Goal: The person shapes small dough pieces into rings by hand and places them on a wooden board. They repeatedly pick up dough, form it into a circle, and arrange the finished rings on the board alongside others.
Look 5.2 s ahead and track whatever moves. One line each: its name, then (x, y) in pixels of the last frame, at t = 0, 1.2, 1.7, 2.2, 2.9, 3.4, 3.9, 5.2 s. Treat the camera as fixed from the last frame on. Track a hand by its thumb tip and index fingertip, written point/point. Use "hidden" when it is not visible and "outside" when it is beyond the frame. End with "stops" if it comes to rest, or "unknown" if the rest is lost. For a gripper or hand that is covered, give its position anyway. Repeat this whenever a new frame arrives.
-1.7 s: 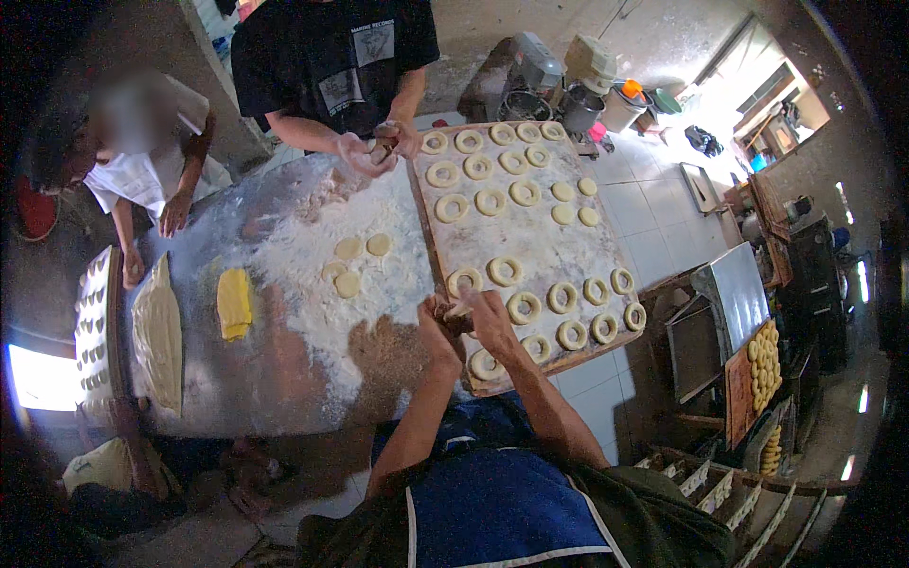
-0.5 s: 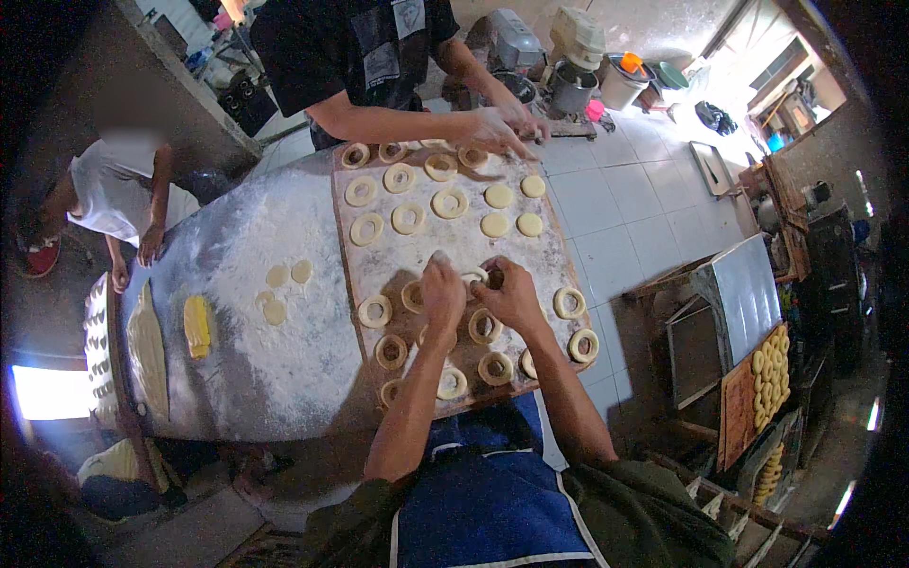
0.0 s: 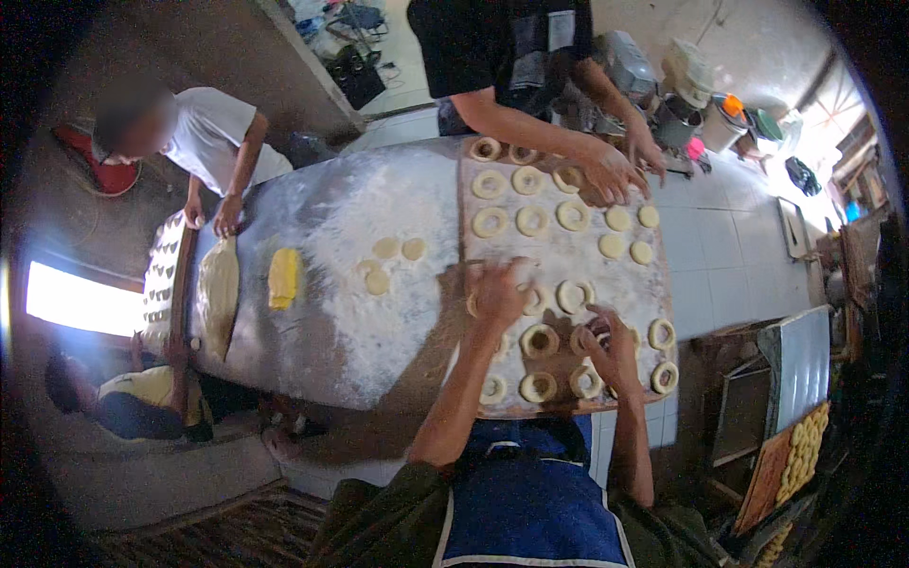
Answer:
dough piece: (376, 281) (411, 339) (461, 328) (540, 332) (619, 290) (614, 297) stops
dough piece: (641, 251) (641, 251) (641, 251) (641, 251) (641, 251) (634, 250) (426, 319) (492, 308)
dough piece: (612, 246) (612, 246) (612, 246) (612, 246) (612, 246) (610, 241) (388, 333) (384, 335)
left hand: (517, 277)/(509, 262) (403, 352)/(404, 320) (436, 313)/(450, 315) (525, 311)/(530, 318) (598, 267)/(592, 259) (621, 256)/(613, 242) (383, 330)/(366, 321) (473, 291)/(485, 298)
right hand: (584, 334)/(592, 309) (413, 334)/(416, 305) (470, 309)/(468, 337) (551, 311)/(544, 342) (618, 304)/(633, 294) (633, 253)/(639, 245) (435, 322)/(439, 311) (506, 290)/(500, 315)

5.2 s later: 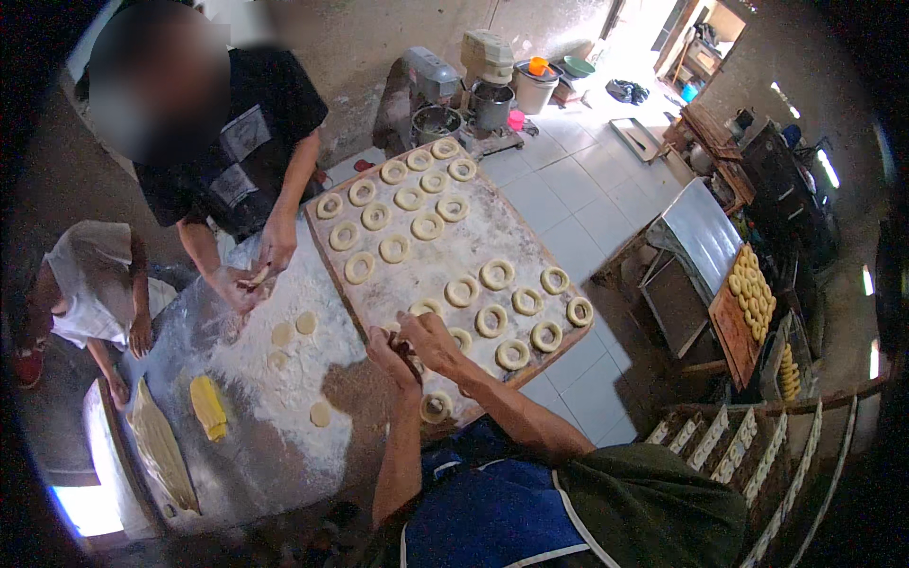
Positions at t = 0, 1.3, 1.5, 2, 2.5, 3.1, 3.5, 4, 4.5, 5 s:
dough piece: (398, 338) (534, 253) stops
dough piece: (321, 413) (321, 413) (321, 413) (327, 414) (332, 418) (363, 392) (380, 347) (389, 323) (379, 298) (380, 299)
left hand: (373, 333)/(387, 333) (524, 253)/(509, 246) (513, 268)/(497, 254) (333, 418)/(316, 406) (331, 423)/(328, 416) (342, 391)/(343, 388) (351, 352)/(368, 345) (373, 321)/(390, 323) (325, 323)/(310, 321) (295, 347)/(283, 341)
right hand: (401, 315)/(408, 341) (561, 283)/(565, 265) (563, 303)/(561, 282) (417, 394)/(409, 375) (340, 423)/(328, 397) (358, 361)/(366, 384) (382, 330)/(394, 355) (385, 310)/(405, 329) (391, 292)/(388, 269) (352, 358)/(345, 338)

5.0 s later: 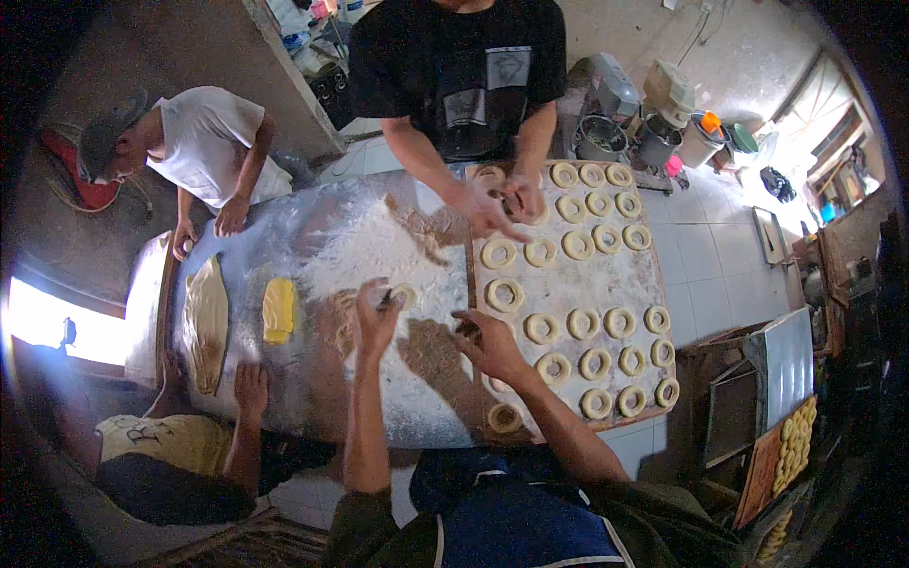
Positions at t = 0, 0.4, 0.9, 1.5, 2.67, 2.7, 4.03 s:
dough piece: (401, 295) (405, 335) (416, 352) (492, 324) (593, 279) (594, 278) hidden
left hand: (401, 299)/(390, 287) (403, 343)/(404, 338) (416, 359)/(410, 336) (463, 307)/(483, 309) (577, 276)/(564, 259) (576, 277)/(563, 260) (510, 473)/(503, 467)
right hand: (455, 338)/(456, 316) (411, 343)/(416, 322) (434, 326)/(437, 330) (500, 306)/(496, 330) (605, 319)/(613, 299) (609, 330)/(618, 309) (484, 559)/(490, 557)

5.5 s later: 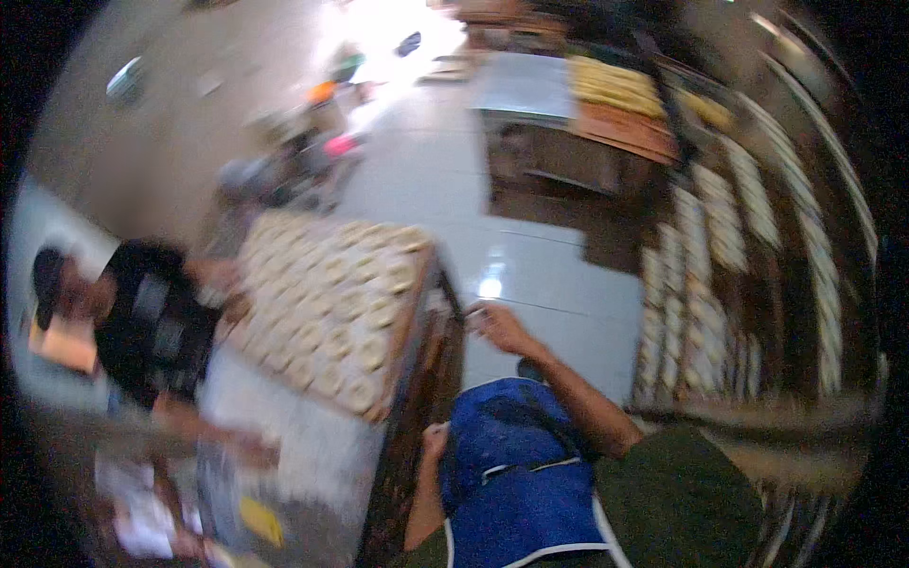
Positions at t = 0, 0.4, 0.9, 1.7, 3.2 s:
left hand: (452, 422)/(448, 425) (452, 472)/(451, 479) (469, 473)/(474, 476) (365, 425)/(358, 432) (348, 429)/(341, 396)
right hand: (470, 336)/(466, 325) (432, 230)/(435, 221) (412, 224)/(416, 230) (392, 226)/(375, 231) (436, 222)/(414, 227)

